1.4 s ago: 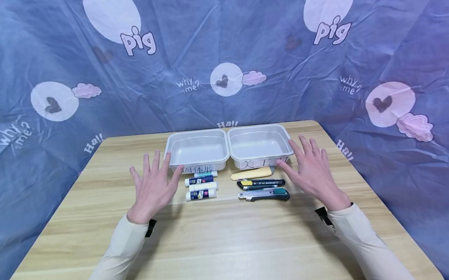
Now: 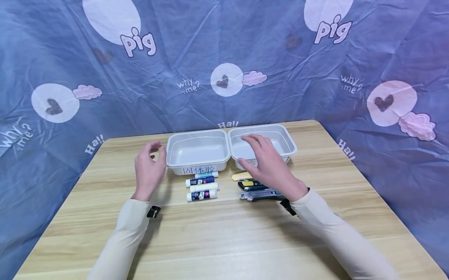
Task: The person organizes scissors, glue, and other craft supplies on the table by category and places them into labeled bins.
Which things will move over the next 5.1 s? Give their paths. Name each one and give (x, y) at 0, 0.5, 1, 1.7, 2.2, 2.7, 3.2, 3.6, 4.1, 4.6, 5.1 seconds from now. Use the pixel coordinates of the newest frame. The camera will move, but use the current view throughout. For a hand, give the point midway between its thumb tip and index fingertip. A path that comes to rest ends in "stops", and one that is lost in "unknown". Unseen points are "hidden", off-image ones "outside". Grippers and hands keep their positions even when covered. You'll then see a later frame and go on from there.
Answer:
left hand: (163, 146) (164, 148) (168, 150) stops
right hand: (244, 149) (221, 165) (213, 187) (211, 197) (211, 199) (212, 200) stops

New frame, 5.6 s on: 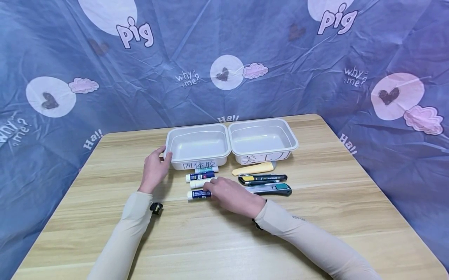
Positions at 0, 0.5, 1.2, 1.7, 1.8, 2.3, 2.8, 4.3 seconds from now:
dark blue glue stick with white cap: (202, 194) (202, 189) (205, 178) (211, 165) (212, 163) (220, 152) (228, 148) (202, 154)
right hand: (213, 195) (213, 191) (215, 181) (222, 169) (223, 166) (231, 156) (237, 150) (238, 148)

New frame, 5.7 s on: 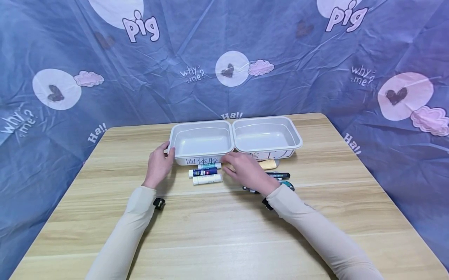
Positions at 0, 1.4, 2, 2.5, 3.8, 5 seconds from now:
white glue stick: (207, 180) (207, 180) (207, 180) (208, 181) (208, 179) (210, 164)
right hand: (225, 167) (222, 177) (223, 180) (223, 182) (224, 179) (227, 165)

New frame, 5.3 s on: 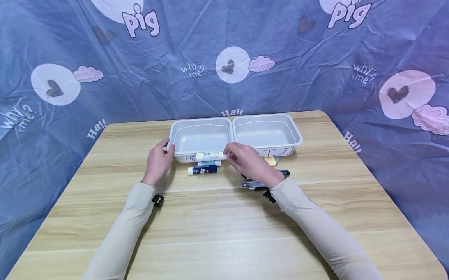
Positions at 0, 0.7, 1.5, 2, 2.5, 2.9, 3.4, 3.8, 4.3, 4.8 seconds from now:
white glue stick: (211, 156) (217, 147) (219, 145) (220, 144) (227, 145) (209, 147) stops

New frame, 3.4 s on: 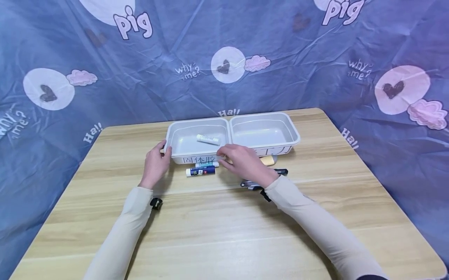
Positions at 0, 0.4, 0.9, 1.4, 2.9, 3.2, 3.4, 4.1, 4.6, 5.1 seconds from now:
right hand: (222, 159) (212, 164) (207, 169) (210, 171) (208, 179) (208, 181) (207, 182) (208, 179) (207, 177) (207, 175)

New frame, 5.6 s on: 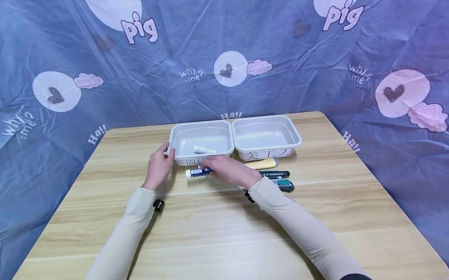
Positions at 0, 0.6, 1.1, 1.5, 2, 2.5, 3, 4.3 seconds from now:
dark blue glue stick with white cap: (200, 172) (199, 170) (199, 168) (199, 167) (200, 165) (201, 163) (202, 161) (210, 151)
right hand: (209, 174) (209, 173) (208, 170) (208, 169) (209, 167) (210, 165) (212, 163) (218, 154)

